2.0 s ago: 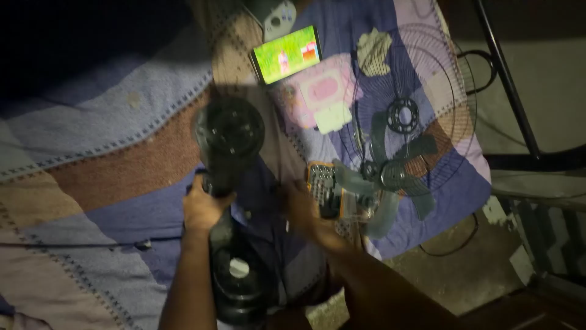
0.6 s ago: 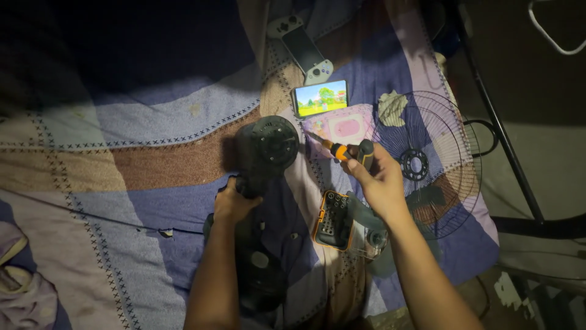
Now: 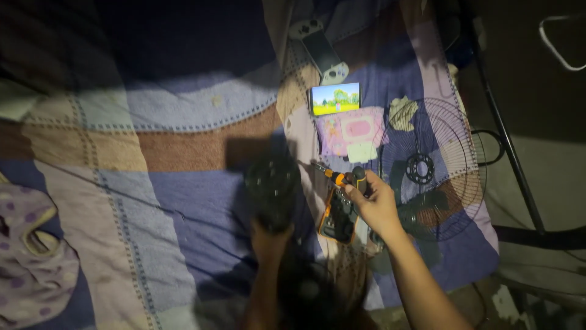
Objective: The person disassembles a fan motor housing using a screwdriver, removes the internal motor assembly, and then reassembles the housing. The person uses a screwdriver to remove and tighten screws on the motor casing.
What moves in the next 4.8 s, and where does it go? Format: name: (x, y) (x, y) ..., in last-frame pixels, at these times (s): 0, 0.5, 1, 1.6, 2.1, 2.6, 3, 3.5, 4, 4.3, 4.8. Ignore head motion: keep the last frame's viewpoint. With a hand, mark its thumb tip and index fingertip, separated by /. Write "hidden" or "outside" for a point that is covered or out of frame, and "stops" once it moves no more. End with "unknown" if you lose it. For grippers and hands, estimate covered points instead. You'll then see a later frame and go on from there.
black fan body with motor housing: (274, 211) (274, 204) (277, 157) (276, 156) (298, 185) (391, 232) (378, 241) (329, 202) (307, 193) (304, 200) (304, 204)
orange and black screwdriver: (346, 180) (328, 191) (374, 195) (375, 186) (363, 233) outside outside outside (379, 256) (373, 242) (364, 245)
left hand: (293, 225)/(256, 212) (281, 202)/(250, 191) (282, 169)/(251, 144) (284, 174)/(250, 141) (301, 204)/(275, 153) (382, 249)/(375, 185) (368, 250)/(356, 201) (322, 211)/(313, 170) (305, 201)/(298, 162) (305, 207)/(295, 171) (304, 211)/(298, 178)
right hand: (348, 188)/(350, 185) (331, 202)/(330, 193) (375, 206)/(376, 196) (376, 200)/(380, 187) (366, 253)/(374, 241) outside outside outside (375, 266)/(389, 258) (371, 252)/(384, 244) (361, 274)/(354, 255)

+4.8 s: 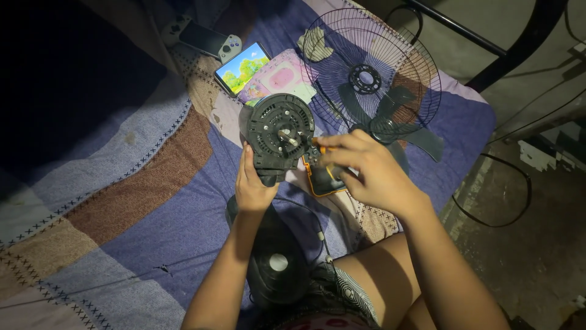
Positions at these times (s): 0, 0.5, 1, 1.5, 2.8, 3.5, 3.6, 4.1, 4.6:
black fan body with motor housing: (272, 165) (273, 168) (278, 167) (280, 171) (282, 172) (283, 173) (282, 174) (292, 176) (287, 179)
orange and black screwdriver: (328, 151) (340, 148) (325, 180) (321, 177) (311, 174) (317, 172) (316, 173) (337, 178) (323, 182)
left hand: (279, 171)/(247, 146) (280, 172)/(248, 149) (285, 174)/(253, 149) (284, 175)/(255, 149) (286, 177)/(261, 150) (285, 179)/(262, 149) (285, 178)/(261, 151) (292, 179)/(275, 157) (289, 184)/(269, 158)
right hand: (344, 176)/(325, 165) (346, 174)/(347, 132) (344, 191)/(330, 187) (335, 194)/(324, 182) (303, 206)/(313, 189) (314, 200)/(305, 188) (312, 213)/(308, 208) (351, 215)/(335, 200) (329, 213)/(330, 190)

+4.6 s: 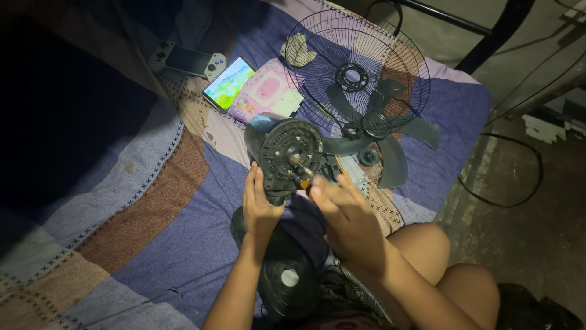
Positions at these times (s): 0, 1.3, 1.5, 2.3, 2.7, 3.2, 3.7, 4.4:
orange and black screwdriver: (308, 185) (303, 182) (304, 181) (310, 170) (304, 177) (301, 172) (295, 187) (358, 215)
right hand: (319, 215)/(315, 192) (314, 201)/(320, 186) (312, 200)/(321, 188) (316, 187)/(323, 172) (320, 200)/(304, 184) (312, 203)/(302, 180) (289, 223)/(287, 214) (371, 214)/(366, 209)

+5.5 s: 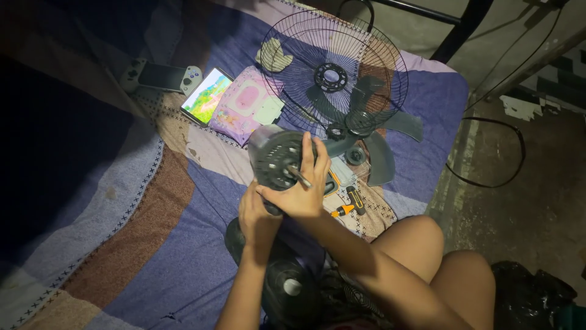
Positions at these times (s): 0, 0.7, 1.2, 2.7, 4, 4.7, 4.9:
black fan body with motor housing: (277, 182) (278, 193) (278, 192) (280, 191) (245, 215) (276, 248) (274, 240)
orange and black screwdriver: (349, 206) (357, 219) (368, 176) (317, 185) (330, 202) (308, 223) (310, 225)
left hand: (273, 190)/(256, 177) (280, 198)/(257, 178) (282, 197)/(259, 177) (285, 191)/(260, 177) (262, 225)/(243, 200) (273, 252)/(277, 270) (288, 246)/(279, 254)
right hand: (261, 188)/(310, 132) (362, 227)/(358, 213) (380, 183)/(402, 138) (324, 190)/(342, 161) (341, 209)/(345, 204) (316, 239)/(312, 226) (309, 233)/(308, 222)

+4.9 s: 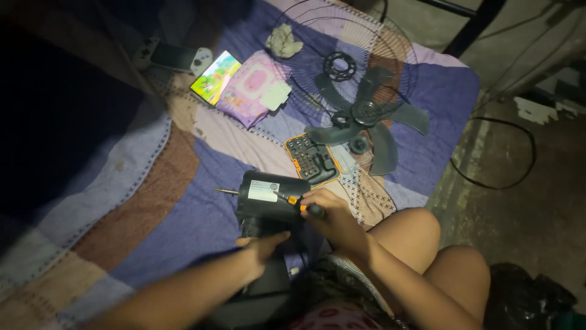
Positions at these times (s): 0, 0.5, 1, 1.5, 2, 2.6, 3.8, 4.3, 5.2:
black fan body with motor housing: (268, 225) (294, 205) (310, 210) (297, 221) (288, 224) (279, 236) (271, 233) (273, 228) (258, 237)
orange and black screwdriver: (302, 205) (344, 197) (359, 208) (364, 214) (410, 176) (564, 224) (366, 182) (371, 159) (377, 215)
left hand: (282, 230)/(273, 239) (301, 232)/(288, 202) (317, 243)/(307, 216) (302, 249)/(285, 217) (288, 258)/(292, 235) (270, 269)/(272, 243) (262, 254)/(291, 244) (269, 247)/(300, 234) (263, 253)/(292, 234)
right hand: (301, 214)/(300, 203) (349, 233)/(350, 213) (362, 259)/(365, 229) (386, 268)/(371, 243) (417, 195)/(426, 188) (433, 198)/(439, 161) (360, 201)/(358, 164) (363, 177)/(362, 152) (386, 247)/(384, 227)

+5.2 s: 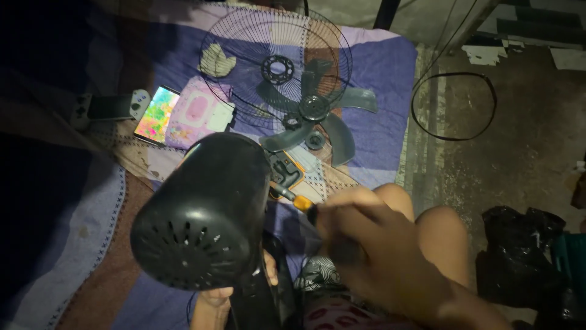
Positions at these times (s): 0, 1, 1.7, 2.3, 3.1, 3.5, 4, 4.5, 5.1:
black fan body with motor housing: (229, 261) (232, 261) (233, 247) (238, 231) (240, 234) (241, 234) (243, 236) (244, 236) (236, 238)
orange and black screwdriver: (316, 214) (307, 166) (373, 203) (326, 244) (316, 236) (314, 234) (297, 245) (321, 212) (332, 208)
left hand: (235, 276)/(266, 247) (226, 291)/(271, 264) (239, 264)/(198, 236) (237, 255)/(215, 238) (237, 260)/(217, 240) (237, 259)/(218, 240) (238, 258)/(219, 240) (238, 258)/(220, 239) (257, 244)/(218, 213)
right hand: (334, 243)/(323, 225) (313, 160)/(319, 159) (379, 207)/(379, 194) (331, 256)/(327, 243) (318, 246)/(315, 237) (317, 247)/(314, 233) (301, 252)/(290, 236) (318, 205)/(320, 206) (323, 210)/(327, 176)

